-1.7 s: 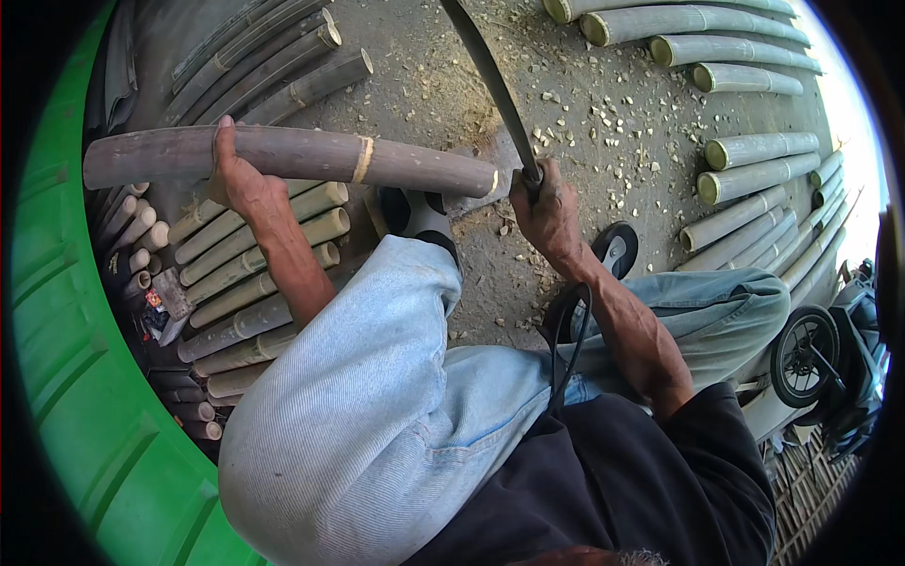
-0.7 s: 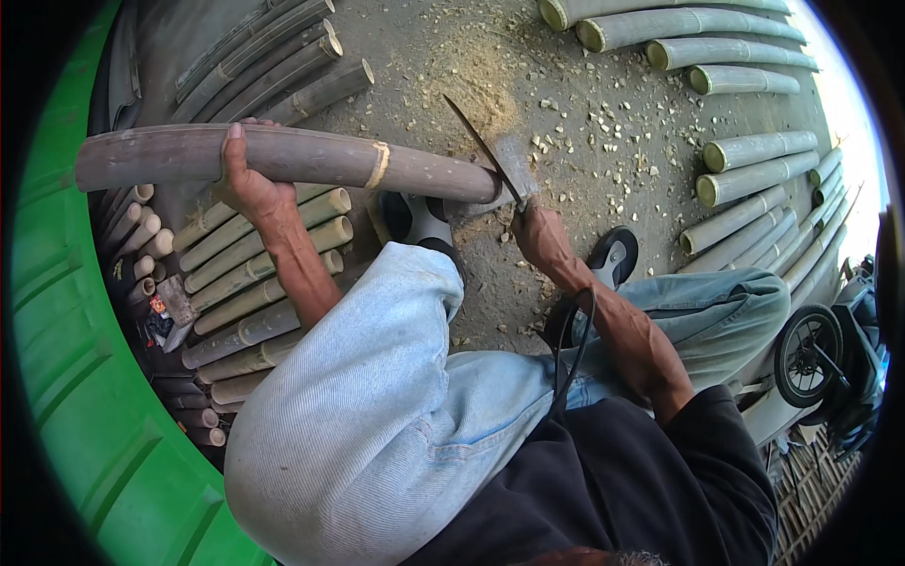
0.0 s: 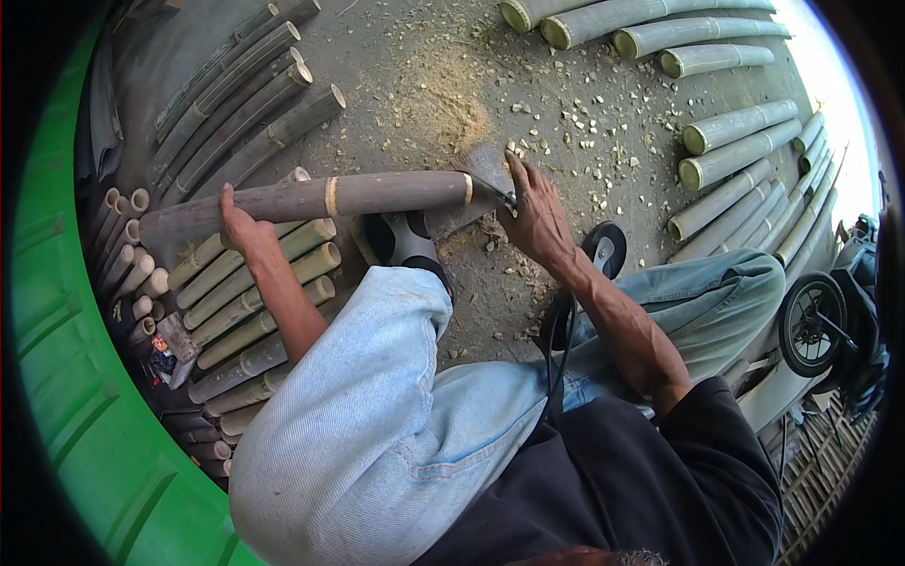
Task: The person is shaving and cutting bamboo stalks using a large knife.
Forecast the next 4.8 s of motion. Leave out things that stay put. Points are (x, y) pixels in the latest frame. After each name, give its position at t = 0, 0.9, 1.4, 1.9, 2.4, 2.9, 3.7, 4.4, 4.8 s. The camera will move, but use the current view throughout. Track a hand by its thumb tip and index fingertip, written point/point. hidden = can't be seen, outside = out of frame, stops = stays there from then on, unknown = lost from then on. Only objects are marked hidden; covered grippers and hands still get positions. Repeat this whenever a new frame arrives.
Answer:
large knife with black handle: (489, 188) (493, 113) (493, 113) (493, 113) (493, 113) (481, 172) (463, 195) (428, 121) (443, 120)
brown bamboo stalk: (304, 200) (342, 111) (342, 111) (342, 111) (321, 118) (331, 131) (170, 182) (278, 176) (270, 167)
left hand: (224, 180)/(231, 189) (514, 213)/(512, 130) (512, 240)/(512, 204) (503, 225)/(494, 202) (354, 121)/(348, 83) (355, 129)/(350, 100) (114, 179)/(118, 195) (204, 148)/(207, 151) (205, 138)/(210, 145)
right hand: (504, 203)/(513, 158) (487, 179)/(489, 111) (457, 220)/(442, 130) (468, 194)/(456, 121) (504, 242)/(520, 231) (486, 240)/(503, 232) (514, 236)/(523, 230) (489, 198)/(507, 182) (492, 192)/(508, 181)

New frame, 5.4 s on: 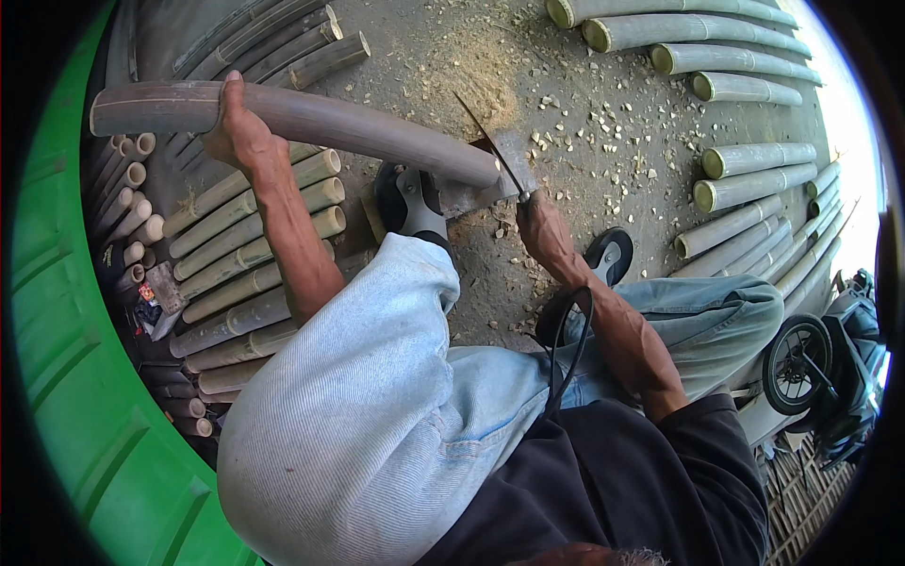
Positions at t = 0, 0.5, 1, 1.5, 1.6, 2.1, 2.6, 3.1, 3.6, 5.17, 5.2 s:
large knife with black handle: (498, 154) (482, 148) (489, 165) (480, 151) (462, 128) (467, 113) (462, 119) (456, 111) (457, 140) (470, 146) (464, 138)
brown bamboo stalk: (297, 116) (293, 119) (301, 132) (292, 135) (287, 141) (286, 143) (289, 148) (276, 152) (281, 149) (288, 140) (287, 142)
left hand: (230, 74)/(230, 73) (228, 86)/(232, 86) (215, 88)/(221, 94) (210, 101)/(213, 104) (204, 110)/(210, 110) (201, 123)/(214, 109) (204, 114)/(207, 117) (193, 129)/(202, 122) (199, 134)/(215, 116) (200, 118)/(207, 118) (201, 118)/(207, 118)
right hand: (518, 204)/(530, 199) (512, 209)/(528, 204) (516, 216)/(528, 210) (511, 209)/(523, 203) (503, 195)/(518, 188) (502, 191)/(519, 183) (504, 203)/(518, 196) (497, 192)/(512, 184) (503, 200)/(517, 196) stops

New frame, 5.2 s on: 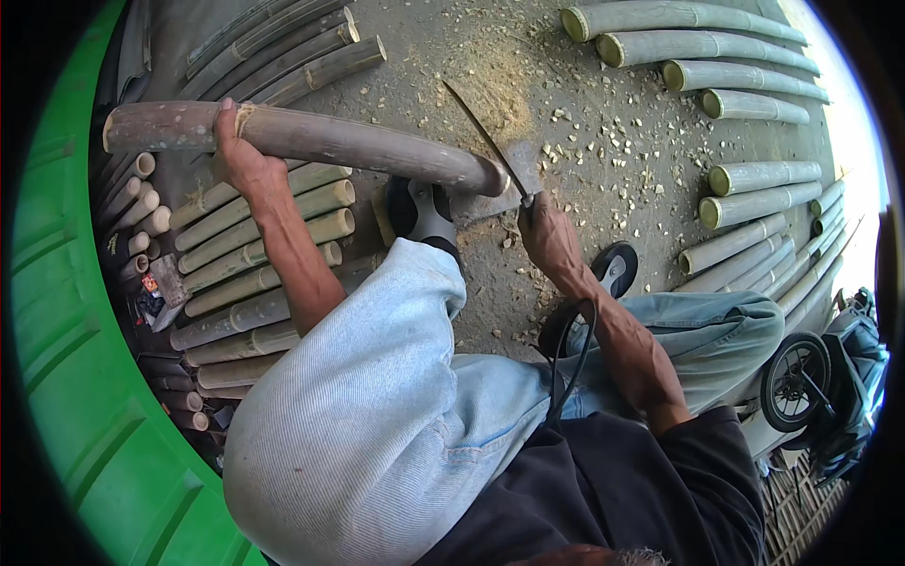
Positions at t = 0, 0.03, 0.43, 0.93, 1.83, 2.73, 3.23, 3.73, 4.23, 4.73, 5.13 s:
large knife with black handle: (496, 151) (492, 144) (514, 160) (498, 161) (507, 166) (494, 136) (506, 172) (489, 113) (499, 119) (505, 160) (494, 148)
right hand: (520, 207)/(534, 201) (519, 210)/(534, 204) (534, 214)/(547, 213) (524, 217)/(538, 215) (525, 220)/(539, 218) (517, 207)/(531, 205) (526, 223)/(540, 222) (515, 191)/(533, 189) (515, 190)/(531, 190) (522, 205)/(537, 205) (519, 210)/(533, 209)

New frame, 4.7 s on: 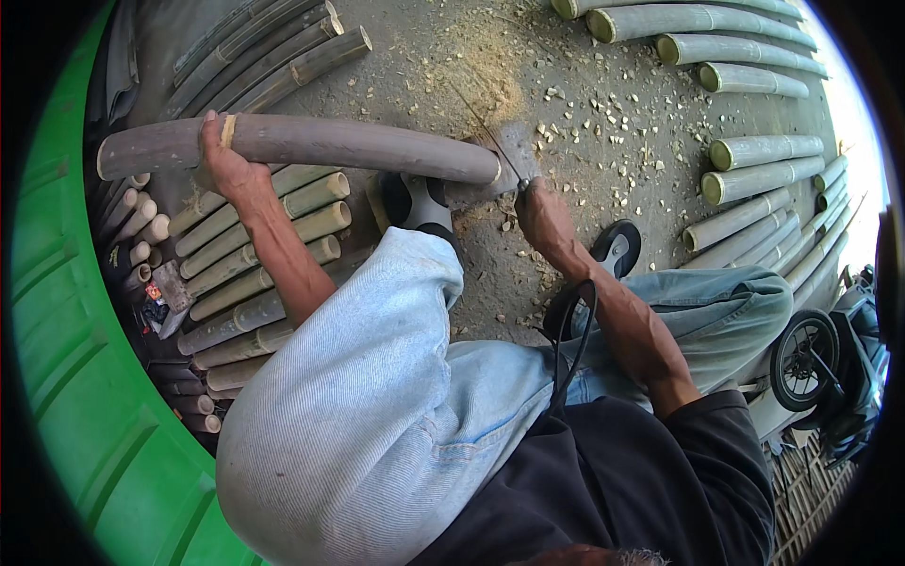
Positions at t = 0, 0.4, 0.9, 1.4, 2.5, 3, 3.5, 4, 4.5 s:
large knife with black handle: (496, 144) (485, 133) (488, 100) (485, 134) (742, 86) (723, 95) (718, 96) (724, 97) (794, 108)
brown bamboo stalk: (300, 141) (299, 144) (296, 155) (299, 150) (271, 133) (234, 151) (244, 144) stops
brown bamboo stalk with open end: (296, 72) (296, 72) (296, 72) (296, 72) (296, 72) (296, 72) (286, 88) (286, 84) outside
left hand: (209, 119)/(211, 115) (206, 126)/(218, 114) (196, 126)/(201, 130) (199, 126)/(206, 125) (303, 125)/(300, 103) (286, 113)/(269, 100) (363, 61)/(352, 31) (342, 51)/(338, 22) unknown
right hand: (517, 189)/(532, 188) (514, 194)/(529, 193) (509, 182)/(524, 181) (519, 195)/(532, 194) (751, 140)/(750, 159) (734, 142)/(735, 164) (728, 151)/(733, 161) (732, 153)/(731, 163) (779, 166)/(765, 191)

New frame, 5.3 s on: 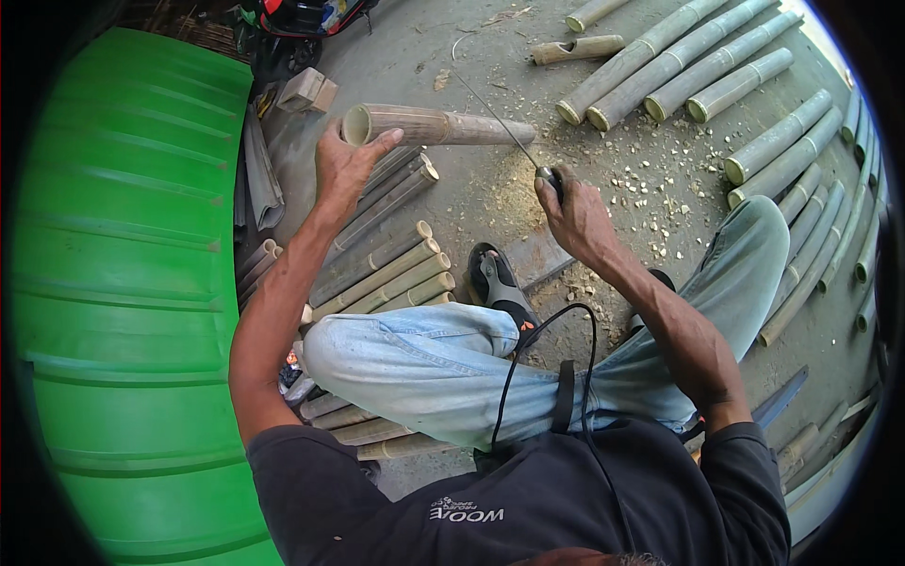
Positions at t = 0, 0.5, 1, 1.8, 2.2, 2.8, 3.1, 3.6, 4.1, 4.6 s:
large knife with black handle: (509, 133) (501, 180) (460, 180) (507, 173) (478, 174) (482, 173) (486, 167) (513, 154) (471, 166) (523, 158)
brown bamboo stalk with open end: (441, 127) (449, 159) (446, 163) (455, 161) (450, 162) (452, 162) (458, 163) (461, 136) (472, 151) (478, 151)
left hand: (398, 131)/(361, 113) (424, 177)/(382, 172) (421, 189)/(385, 161) (415, 205)/(396, 157) (411, 206)/(400, 158) (398, 210)/(406, 158) (394, 209)/(415, 163) (389, 178)/(352, 135) (426, 192)/(407, 137) (435, 193)/(412, 141)
right hand: (542, 183)/(554, 188) (515, 217)/(522, 215) (503, 223)/(512, 228) (524, 203)/(531, 206) (515, 216)/(522, 219) (522, 211)/(529, 215) (525, 207)/(532, 213) (534, 198)/(544, 203) (520, 214)/(529, 210) (541, 195)/(548, 201)

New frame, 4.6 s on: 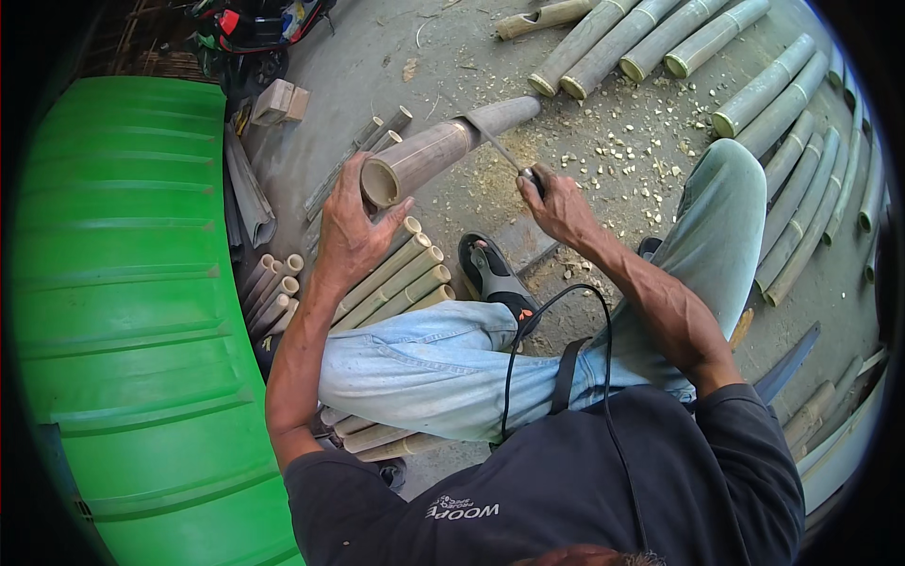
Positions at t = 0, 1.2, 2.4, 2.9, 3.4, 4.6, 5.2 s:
large knife with black handle: (495, 144) (502, 153) (482, 149) (489, 162) (464, 152) (471, 162) (476, 141)
brown bamboo stalk with open end: (455, 137) (441, 129) (436, 130) (449, 132) (462, 141) (475, 152) (462, 142)
left hand: (406, 198)/(374, 149) (392, 180)/(358, 171) (374, 171)/(342, 163) (396, 190)/(362, 161) (416, 211)/(382, 164) (403, 236)/(408, 176) (410, 200)/(374, 154)
right hand: (519, 181)/(528, 185) (518, 189)/(527, 196) (508, 196)/(521, 198) (506, 203)/(514, 204) (505, 193)/(516, 196) (510, 187)/(522, 193) (519, 193)/(529, 186)

